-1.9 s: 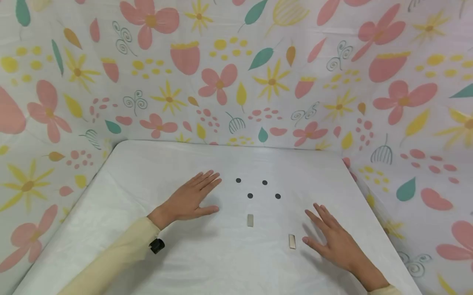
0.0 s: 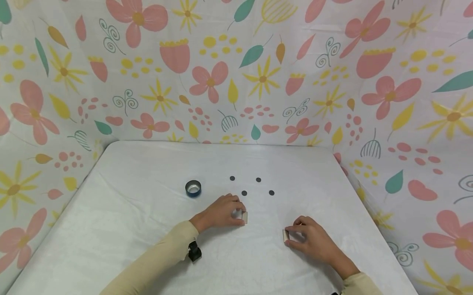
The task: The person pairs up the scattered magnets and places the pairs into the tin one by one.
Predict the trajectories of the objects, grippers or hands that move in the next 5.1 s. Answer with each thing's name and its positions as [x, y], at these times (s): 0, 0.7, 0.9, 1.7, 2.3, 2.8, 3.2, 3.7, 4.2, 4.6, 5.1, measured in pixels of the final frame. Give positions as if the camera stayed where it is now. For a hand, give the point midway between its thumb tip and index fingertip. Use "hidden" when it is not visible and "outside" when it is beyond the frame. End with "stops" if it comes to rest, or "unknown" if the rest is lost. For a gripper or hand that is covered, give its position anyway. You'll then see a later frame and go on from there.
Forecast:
rectangular silver magnet: [245, 217] [249, 217] [250, 217] [256, 220] [258, 220] stops
rectangular silver magnet: [286, 235] [284, 233] [283, 232] [276, 227] [273, 226] [270, 224] [268, 223] stops
left hand: [253, 219] [256, 219] [258, 219] [263, 221] [266, 221] [268, 221] [268, 222] [268, 222] [254, 208] [215, 184] [204, 187]
right hand: [292, 237] [291, 235] [290, 234] [282, 229] [280, 228] [278, 226] [276, 225] [275, 225] [275, 221] [274, 215] [270, 216]

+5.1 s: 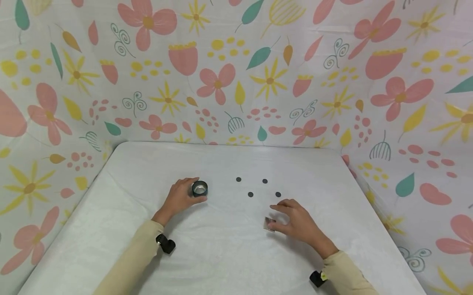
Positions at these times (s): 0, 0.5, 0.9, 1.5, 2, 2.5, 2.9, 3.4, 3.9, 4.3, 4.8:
rectangular silver magnet: [267, 223] [266, 223] [267, 223] [267, 224] [267, 224] [267, 223] [267, 224] [267, 224] [268, 223] [265, 214] [253, 202]
rectangular silver magnet: [272, 224] [272, 224] [272, 223] [272, 224] [272, 224] [272, 223] [272, 225] [273, 225] [273, 224] [270, 215] [258, 203]
right hand: [277, 218] [276, 224] [276, 225] [276, 226] [277, 226] [277, 225] [277, 226] [279, 226] [279, 224] [276, 216] [265, 203]

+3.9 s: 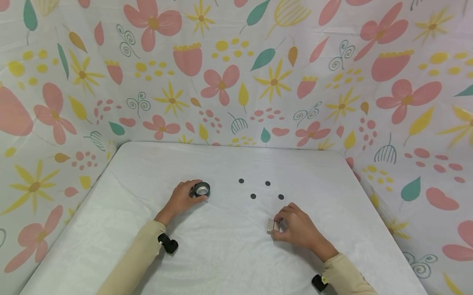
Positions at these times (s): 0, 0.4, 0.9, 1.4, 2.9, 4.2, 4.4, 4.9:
rectangular silver magnet: [271, 225] [268, 216] [256, 204] [239, 193] [208, 186] [203, 187] stops
rectangular silver magnet: [276, 226] [273, 217] [261, 205] [244, 193] [213, 186] [208, 188] stops
right hand: [282, 226] [279, 218] [268, 205] [250, 194] [219, 187] [213, 188] stops

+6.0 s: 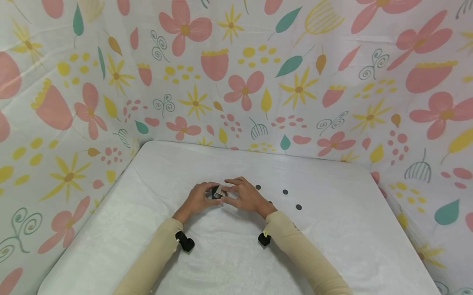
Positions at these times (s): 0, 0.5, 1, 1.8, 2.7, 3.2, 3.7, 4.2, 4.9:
left hand: [229, 193] [229, 193] [229, 193] [230, 188] [274, 196] [279, 201] [278, 203] [280, 204] [283, 205]
right hand: [229, 194] [227, 196] [226, 192] [241, 191] [304, 201] [308, 206] [308, 207] [307, 208] [298, 208]

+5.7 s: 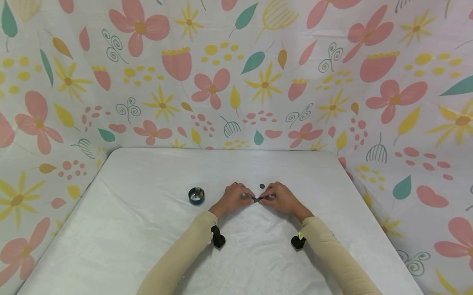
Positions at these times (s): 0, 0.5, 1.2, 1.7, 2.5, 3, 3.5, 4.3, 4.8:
round black magnet: [255, 200] [254, 200] [254, 200] [253, 200] [256, 196] [257, 196] [251, 194] [217, 187] [196, 187]
round black magnet: [259, 199] [259, 199] [257, 198] [256, 199] [258, 195] [258, 195] [253, 194] [218, 187] [198, 187]
left hand: [262, 199] [238, 188] [205, 194] stops
right hand: [267, 200] [268, 196] [261, 199] [260, 200] [263, 199] [264, 199] [259, 196] [224, 189] [205, 188]

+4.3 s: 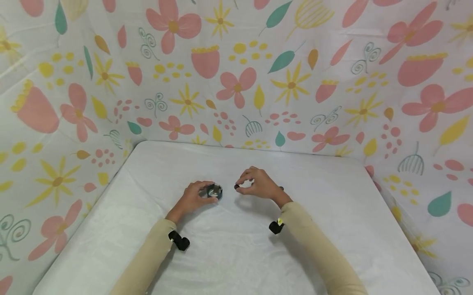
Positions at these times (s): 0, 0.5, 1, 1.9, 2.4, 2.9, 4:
round black magnet: [236, 186] [216, 185] [213, 188] hidden hidden hidden hidden
round black magnet: [238, 186] [218, 185] [216, 188] hidden hidden hidden hidden
left hand: [224, 192] [224, 192] [224, 191] [222, 183] [252, 176] [267, 181] [262, 185]
right hand: [244, 189] [224, 186] [221, 190] [235, 187] [273, 182] [290, 186] [289, 189]

